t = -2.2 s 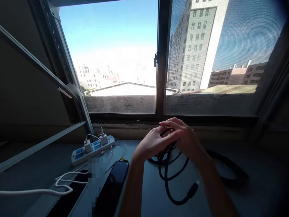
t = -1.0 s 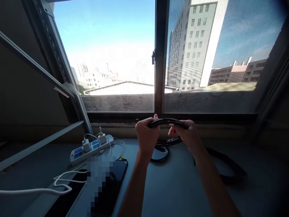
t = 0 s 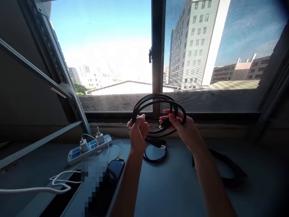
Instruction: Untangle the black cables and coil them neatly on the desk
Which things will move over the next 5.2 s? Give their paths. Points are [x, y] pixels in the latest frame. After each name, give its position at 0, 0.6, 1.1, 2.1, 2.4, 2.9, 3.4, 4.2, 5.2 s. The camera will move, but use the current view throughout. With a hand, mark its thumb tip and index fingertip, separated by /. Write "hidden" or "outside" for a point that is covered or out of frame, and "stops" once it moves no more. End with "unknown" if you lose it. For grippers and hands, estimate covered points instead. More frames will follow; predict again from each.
black HDMI cable: [159, 116] [158, 114] [153, 116] [151, 117] [149, 124] [154, 129] [154, 133] [156, 140] [155, 147]
left hand: [147, 116]/[137, 129] [145, 116]/[137, 131] [141, 118]/[134, 131] [139, 117]/[130, 131] [137, 116]/[131, 128] [144, 118]/[140, 125] [148, 119]/[144, 127] [148, 113]/[143, 130] [152, 136]/[149, 138]
right hand: [168, 115]/[163, 112] [171, 115]/[167, 113] [168, 118]/[165, 115] [163, 118]/[159, 119] [159, 130]/[161, 143] [162, 121]/[165, 108] [163, 120]/[163, 123] [169, 116]/[160, 112] [159, 136]/[158, 136]

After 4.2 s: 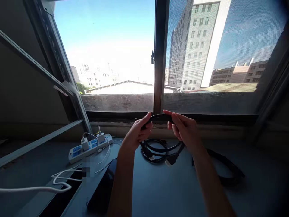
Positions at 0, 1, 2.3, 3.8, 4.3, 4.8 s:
black HDMI cable: [161, 137] [156, 146] [155, 149] stops
black HDMI cable: [219, 166] [219, 166] [219, 166] [219, 166] [216, 163] [228, 154]
left hand: [151, 113]/[146, 129] [152, 136]/[150, 137] [147, 143]/[145, 143] [148, 145]/[145, 145] [148, 134]/[145, 138] [153, 129]/[150, 134]
right hand: [172, 116]/[163, 112] [160, 136]/[159, 136] [162, 141]/[163, 142] [191, 148]/[196, 152] [195, 150]/[197, 150] [224, 135]/[221, 129]

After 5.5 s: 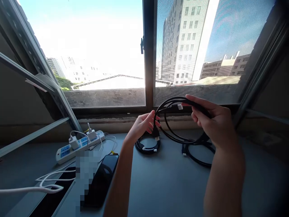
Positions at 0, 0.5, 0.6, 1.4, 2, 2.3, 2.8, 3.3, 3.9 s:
black HDMI cable: [183, 120] [178, 117] [172, 118] [150, 128] [156, 123] [151, 118] [150, 119] [151, 126] [152, 127]
left hand: [155, 110]/[161, 120] [142, 106]/[153, 123] [141, 106]/[155, 124] [155, 108]/[158, 114] [133, 100]/[136, 111] [127, 101]/[133, 112] [117, 98]/[127, 112] [103, 102]/[121, 123] [112, 116]/[126, 133]
right hand: [191, 108]/[187, 96] [190, 103]/[184, 96] [187, 109]/[181, 100] [158, 129]/[151, 115] [183, 100]/[175, 98] [175, 104]/[167, 100] [165, 109]/[167, 102] [164, 114]/[164, 107] [164, 116]/[162, 116]

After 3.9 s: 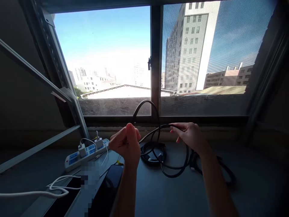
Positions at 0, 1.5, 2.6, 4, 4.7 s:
black HDMI cable: [161, 137] [163, 153] [167, 141] [163, 154] [151, 141]
left hand: [130, 127]/[139, 142] [163, 135]/[163, 141] [149, 119]/[150, 116] [164, 142]/[157, 144] [118, 114]/[113, 137]
right hand: [172, 127]/[169, 126] [178, 119]/[170, 119] [182, 132]/[177, 126] [179, 128]/[172, 130] [179, 133]/[171, 128]

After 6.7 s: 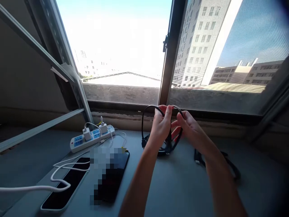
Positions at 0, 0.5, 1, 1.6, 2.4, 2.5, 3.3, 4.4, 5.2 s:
black HDMI cable: [163, 127] [181, 132] [196, 139] [185, 125] [195, 113] [191, 109] [179, 127] [179, 136] [184, 127]
left hand: [171, 106]/[171, 109] [175, 108]/[179, 122] [193, 119]/[185, 119] [167, 105]/[163, 124] [182, 110]/[186, 122] [173, 104]/[174, 114] [175, 112]/[161, 120] [185, 115]/[168, 128] [168, 102]/[160, 119]
right hand: [176, 115]/[174, 118] [182, 120]/[185, 105] [196, 118]/[192, 121] [193, 116]/[194, 124] [220, 113]/[229, 136] [207, 107]/[208, 116] [190, 112]/[184, 106] [186, 115]/[183, 111] [199, 108]/[205, 120]

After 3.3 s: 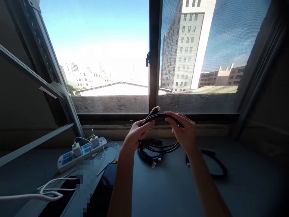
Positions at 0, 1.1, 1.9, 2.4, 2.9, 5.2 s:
black HDMI cable: [160, 134] [161, 142] [164, 133] [163, 134] [164, 124] [163, 121]
left hand: [155, 120]/[145, 128] [163, 122]/[152, 135] [149, 112]/[144, 128] [145, 111]/[137, 130] [135, 107]/[136, 129] [155, 125]/[159, 126]
right hand: [168, 119]/[164, 114] [166, 122]/[164, 119] [174, 116]/[182, 125] [171, 121]/[167, 123] [176, 125]/[176, 106] [165, 121]/[166, 120]

